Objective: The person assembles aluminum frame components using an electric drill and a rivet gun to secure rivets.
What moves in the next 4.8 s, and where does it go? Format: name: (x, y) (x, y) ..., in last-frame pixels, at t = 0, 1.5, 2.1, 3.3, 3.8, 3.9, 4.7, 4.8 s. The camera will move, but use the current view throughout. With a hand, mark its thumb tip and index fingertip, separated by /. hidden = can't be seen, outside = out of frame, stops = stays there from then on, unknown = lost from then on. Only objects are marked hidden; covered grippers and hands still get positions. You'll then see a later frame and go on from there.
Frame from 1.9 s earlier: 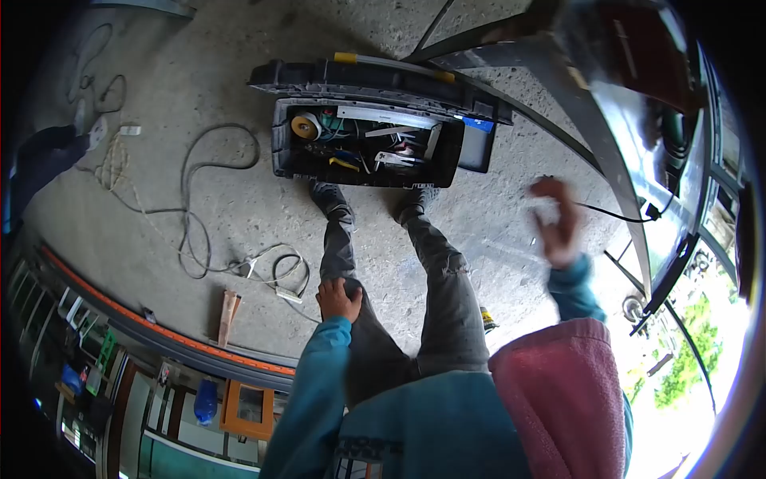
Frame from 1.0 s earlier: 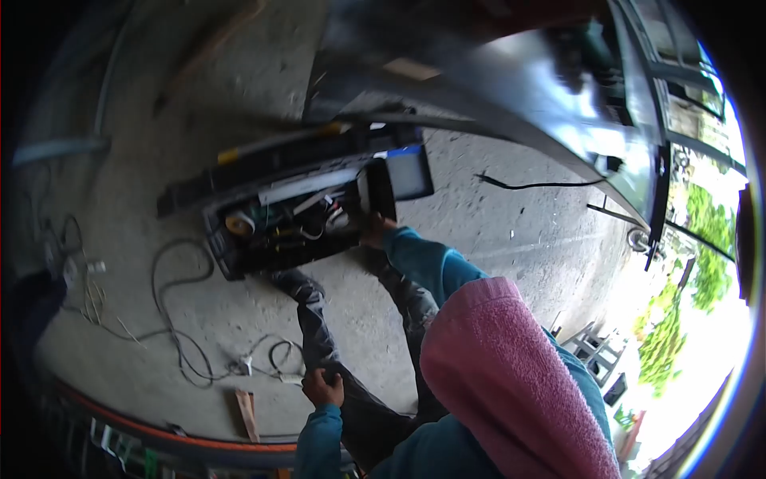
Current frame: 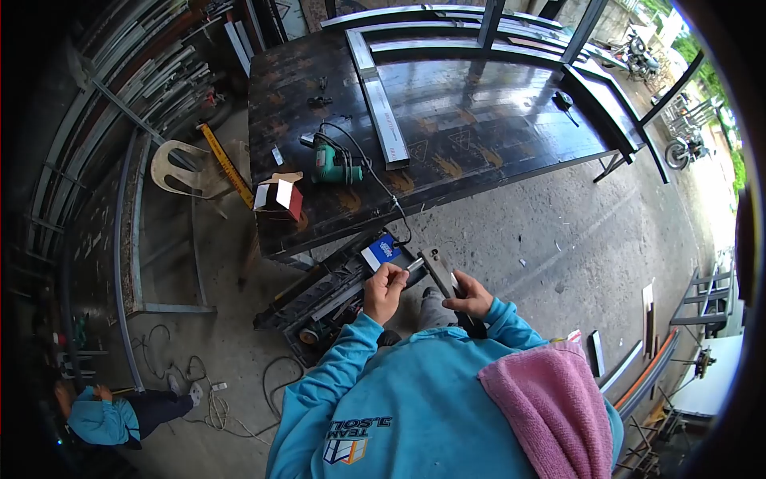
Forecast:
hand rivet gun: (450, 290) (479, 115) (479, 115) (479, 115) hidden hidden hidden hidden
green corded electric drill: (335, 164) (411, 188) (535, 274) (618, 293) (617, 364) (611, 369) (618, 403) (619, 409)
left hand: (404, 269)/(402, 277) (438, 136)/(435, 137) (549, 329)/(541, 334) (653, 264)/(632, 281) (641, 349)/(632, 366) (633, 363)/(625, 378) (635, 397)/(623, 407) (628, 413)/(615, 421)
right hand: (445, 305)/(443, 284) (430, 166)/(400, 163) (568, 243)/(539, 271) (614, 260)/(615, 266) (648, 316)/(643, 316) (669, 323)/(664, 321) outside/(624, 458) outside

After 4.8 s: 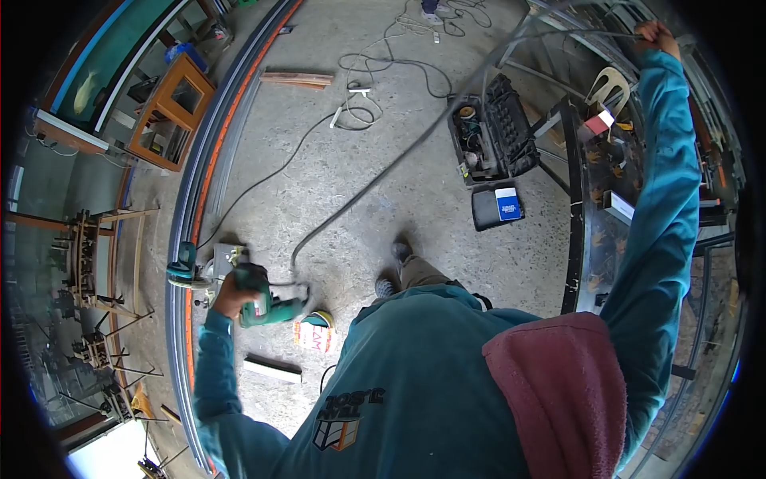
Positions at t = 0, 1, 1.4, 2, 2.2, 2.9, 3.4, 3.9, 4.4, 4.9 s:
green corded electric drill: (261, 299) (301, 61) (331, 38) (194, 1) (203, 27) (280, 130) (360, 102) (354, 123) (364, 152) (380, 141)
white power strip: (358, 90) (358, 90) (358, 90) (358, 90) (358, 90) (358, 90) (357, 89) (395, 99) (431, 149) (428, 155)
left hand: (257, 296)/(259, 273) (300, 64)/(310, 53) (333, 33)/(340, 38) outside (193, 16)/(195, 25) (267, 126)/(267, 134) (367, 95)/(361, 106) (362, 119)/(353, 126) (368, 150)/(360, 154) (385, 139)/(377, 145)
right hand: (652, 17)/(652, 22) outside/(420, 2) (369, 33)/(361, 29) (378, 79)/(377, 79) (411, 23)/(410, 23) (423, 33)/(425, 34) (366, 93)/(365, 85) (405, 103)/(407, 105) (438, 155)/(438, 157) (440, 171)/(444, 175)

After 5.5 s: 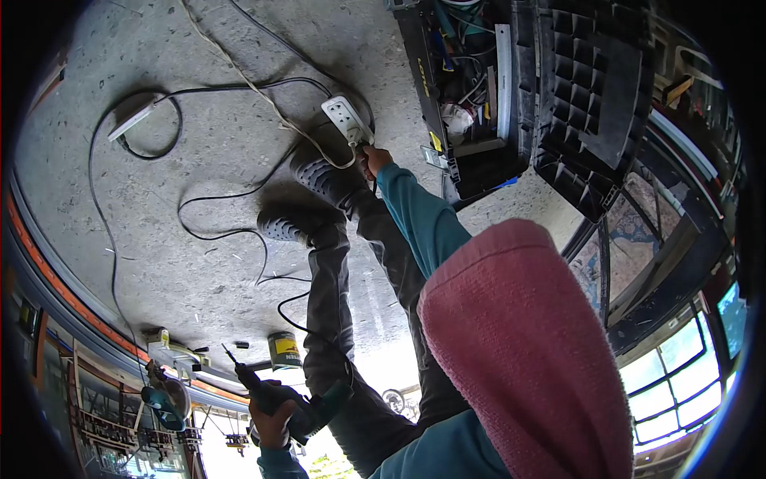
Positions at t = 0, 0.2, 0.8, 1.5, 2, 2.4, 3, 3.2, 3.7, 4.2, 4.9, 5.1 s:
green corded electric drill: (283, 401) (279, 402) (281, 402) (265, 390) (279, 392) (302, 410) outside outside (507, 453) (466, 458) (500, 425) (528, 408)
aluminum frame assembly: hidden hidden hidden hidden hidden hidden hidden hidden (580, 352) (580, 352) (580, 352) (591, 377)
left hand: (295, 405)/(273, 383) (291, 405)/(269, 383) (291, 404)/(271, 384) (273, 394)/(258, 373) (286, 394)/(272, 373) (278, 413)/(284, 407) outside outside (512, 468)/(511, 457) (500, 441)/(502, 433) (581, 388)/(590, 384) (621, 357)/(639, 353)
right hand: (363, 146)/(358, 160) (363, 145)/(356, 157) (343, 130)/(357, 123) (341, 114)/(351, 109) (361, 125)/(366, 126) (349, 377)/(324, 341) outside outside (494, 474)/(516, 460) (471, 460)/(468, 468) (502, 434)/(503, 433) (529, 416)/(531, 419)

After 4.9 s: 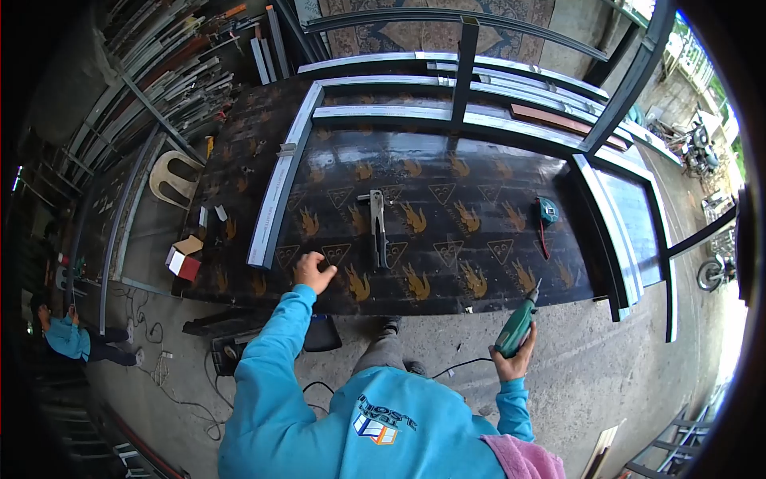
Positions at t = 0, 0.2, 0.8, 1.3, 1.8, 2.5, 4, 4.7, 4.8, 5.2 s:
green corded electric drill: (516, 327) (499, 268) (465, 260) (461, 266) (461, 266) (461, 266) (461, 266) (461, 266) (461, 266) hidden
short aluminum tube: (463, 72) (463, 72) (463, 72) (463, 72) (463, 72) (420, 58) (351, 172) stops
long aluminum tube with brackets: (527, 85) (527, 85) (527, 85) (527, 85) (527, 85) (527, 85) (527, 85) (557, 102) (551, 100) (546, 98)
aluminum frame assembly: (461, 120) (452, 112) (462, 117) (491, 137) (491, 137) (491, 137) (507, 163) stops
left hand: (332, 268)/(321, 258) (281, 237)/(261, 221) (263, 221)/(246, 208) (358, 177)/(354, 163) (462, 122)/(447, 114) (455, 90)/(448, 85) (461, 147)/(456, 129) (488, 136)/(480, 127) stops
right hand: (495, 351)/(534, 323) (480, 282)/(515, 256) (450, 271)/(480, 243) (519, 244)/(539, 226) (561, 165)/(559, 158) (537, 144)/(536, 122) (556, 162)/(553, 144) (504, 87)/(507, 86) (497, 80)/(499, 80) (490, 79)/(491, 79)

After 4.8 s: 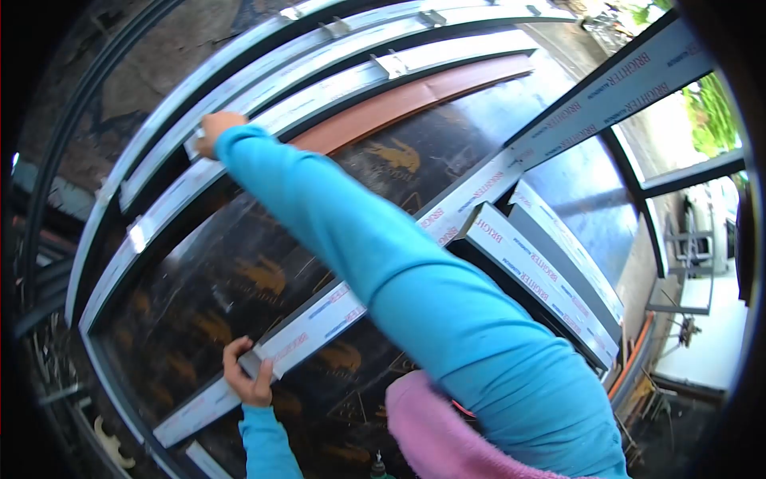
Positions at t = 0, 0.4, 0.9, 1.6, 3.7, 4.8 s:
long aluminum tube with brackets: (347, 50) (329, 55) (353, 52) (325, 74) hidden hidden
right hand: (202, 144)/(210, 127) (196, 143)/(201, 135) (205, 158)/(210, 147) (180, 185)/(173, 157) unknown

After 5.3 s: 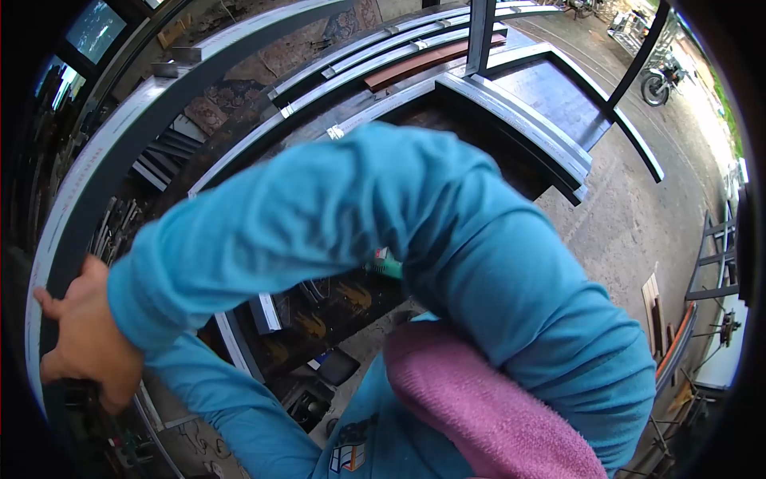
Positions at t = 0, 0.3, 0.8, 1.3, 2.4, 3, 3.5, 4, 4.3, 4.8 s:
long aluminum tube with brackets: (84, 174) (38, 197) (108, 76) outside (280, 28) (271, 46) (258, 46) (256, 56) (262, 50) (241, 48)

